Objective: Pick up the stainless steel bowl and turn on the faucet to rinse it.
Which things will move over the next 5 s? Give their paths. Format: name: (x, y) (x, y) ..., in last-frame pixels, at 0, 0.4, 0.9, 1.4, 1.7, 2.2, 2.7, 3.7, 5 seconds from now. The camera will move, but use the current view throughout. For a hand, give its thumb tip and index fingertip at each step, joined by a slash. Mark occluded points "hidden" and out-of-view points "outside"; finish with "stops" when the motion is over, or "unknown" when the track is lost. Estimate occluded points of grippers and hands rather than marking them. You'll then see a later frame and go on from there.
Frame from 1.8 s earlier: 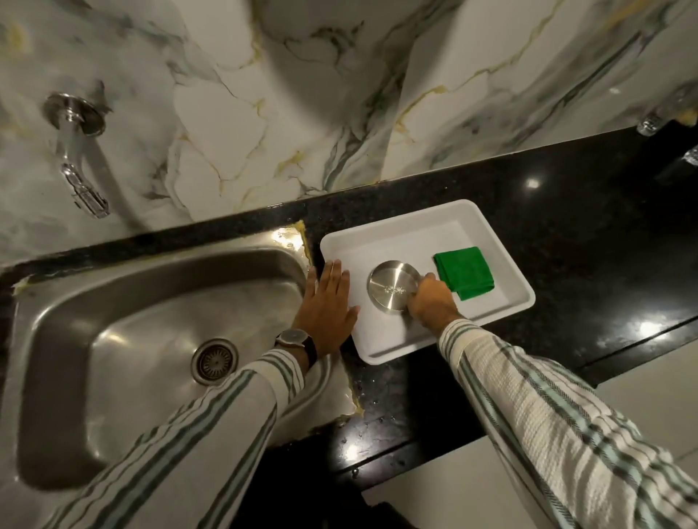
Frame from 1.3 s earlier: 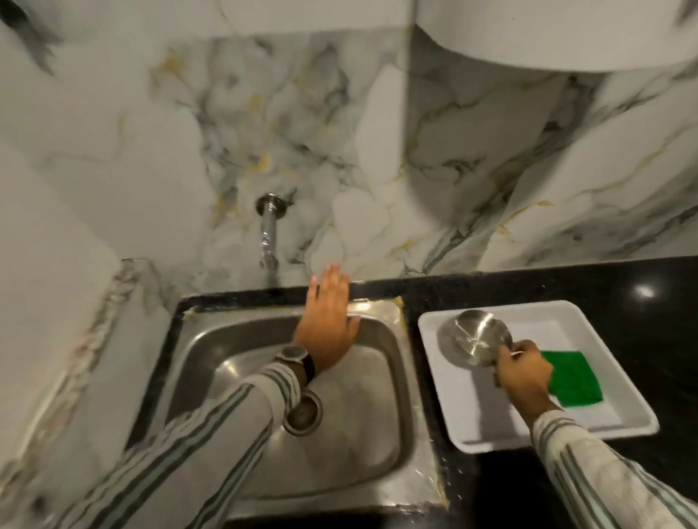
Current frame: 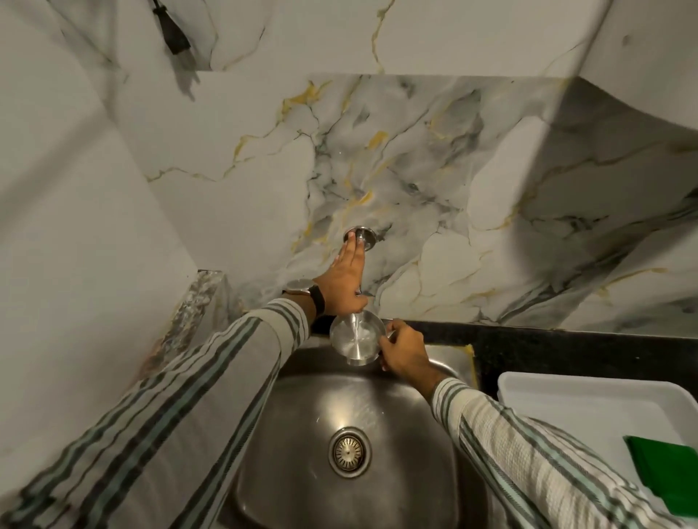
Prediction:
stainless steel bowl: (358, 337) (362, 342) (355, 346) (355, 347) (355, 348) (363, 343) (374, 363) (398, 371) (396, 354)
right hand: (382, 337)/(384, 337) (387, 342)/(389, 342) (382, 343)/(383, 345) (381, 344)/(383, 346) (381, 344)/(384, 347) (389, 342)/(391, 345) (405, 365)/(405, 373) (429, 387)/(424, 397) (426, 366)/(406, 347)

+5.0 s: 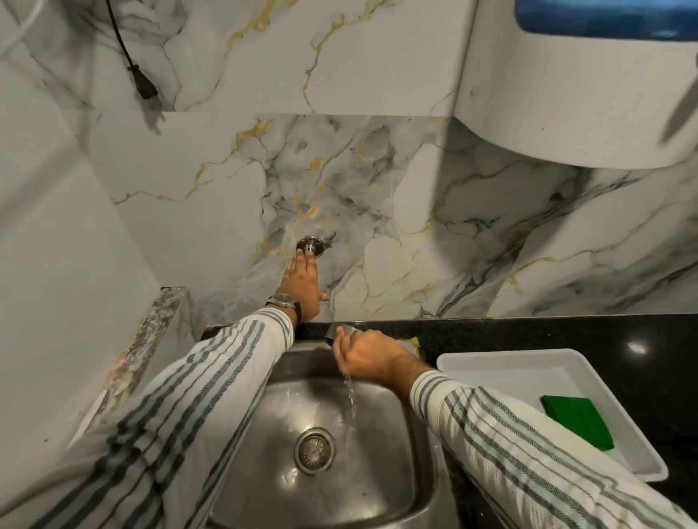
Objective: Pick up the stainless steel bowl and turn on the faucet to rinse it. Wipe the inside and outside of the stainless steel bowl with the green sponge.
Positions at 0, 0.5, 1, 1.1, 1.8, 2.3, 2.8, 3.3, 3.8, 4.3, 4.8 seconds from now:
stainless steel bowl: (342, 336) (379, 349) (463, 371) (472, 378) (468, 362) (431, 367) (415, 363) (412, 373) (416, 369) (415, 367) (415, 376)
green sponge: (578, 421) (578, 421) (578, 421) (578, 421) (577, 407) (476, 382) (408, 385) (400, 392) (414, 348) (407, 379) (411, 360)
left hand: (325, 293)/(307, 250) (364, 295)/(348, 275) (443, 360)/(440, 372) (452, 367)/(446, 380) (447, 354)/(448, 366) (416, 354)/(411, 370) (393, 353)/(402, 368) (389, 361)/(390, 387) (395, 340)/(391, 369) (396, 345)/(403, 367) (399, 346)/(390, 378)
right hand: (367, 343)/(350, 330) (408, 333)/(404, 327) (508, 356)/(504, 368) (543, 384)/(546, 392) (595, 393)/(594, 389) (486, 371)/(487, 356) (434, 414)/(412, 392) (429, 418)/(398, 385) (428, 367)/(438, 358) (424, 388)/(404, 369) (432, 385)/(431, 372)

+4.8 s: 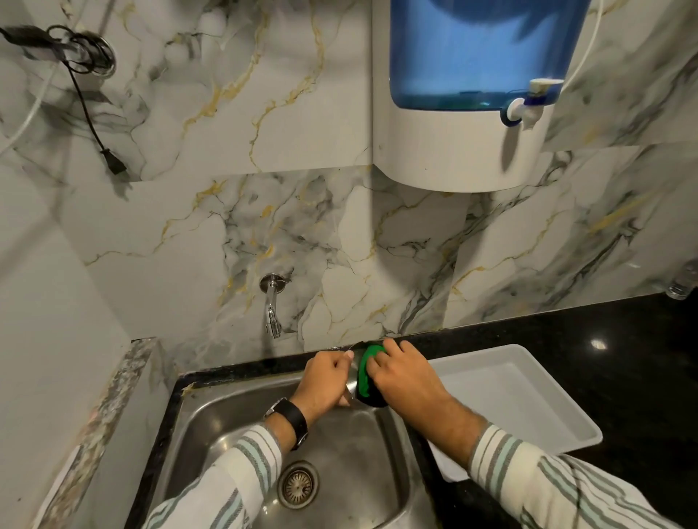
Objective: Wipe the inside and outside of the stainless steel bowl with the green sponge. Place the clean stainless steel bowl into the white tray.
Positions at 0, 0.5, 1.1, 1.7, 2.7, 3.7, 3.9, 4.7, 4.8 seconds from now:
stainless steel bowl: (366, 375) (368, 359) (367, 365) (361, 342) (371, 340) (333, 332) (333, 343) (413, 365) (419, 369)
green sponge: (370, 369) (376, 377) (371, 341) (394, 333) (390, 320) (390, 463) (423, 438) (518, 405) (518, 403)
left hand: (350, 351)/(346, 381) (349, 343)/(352, 361) (343, 365)/(356, 348) (341, 346)/(342, 335) (356, 343)/(367, 317) (327, 334)/(321, 329) (331, 344)/(322, 340) (408, 365)/(407, 364) (413, 368)/(412, 368)
right hand: (381, 381)/(380, 371) (379, 374)/(362, 370) (385, 355)/(367, 325) (391, 346)/(392, 314) (395, 335)/(392, 299) (395, 450)/(386, 455) (433, 443)/(424, 442) (538, 398)/(538, 396) (529, 386)/(529, 385)

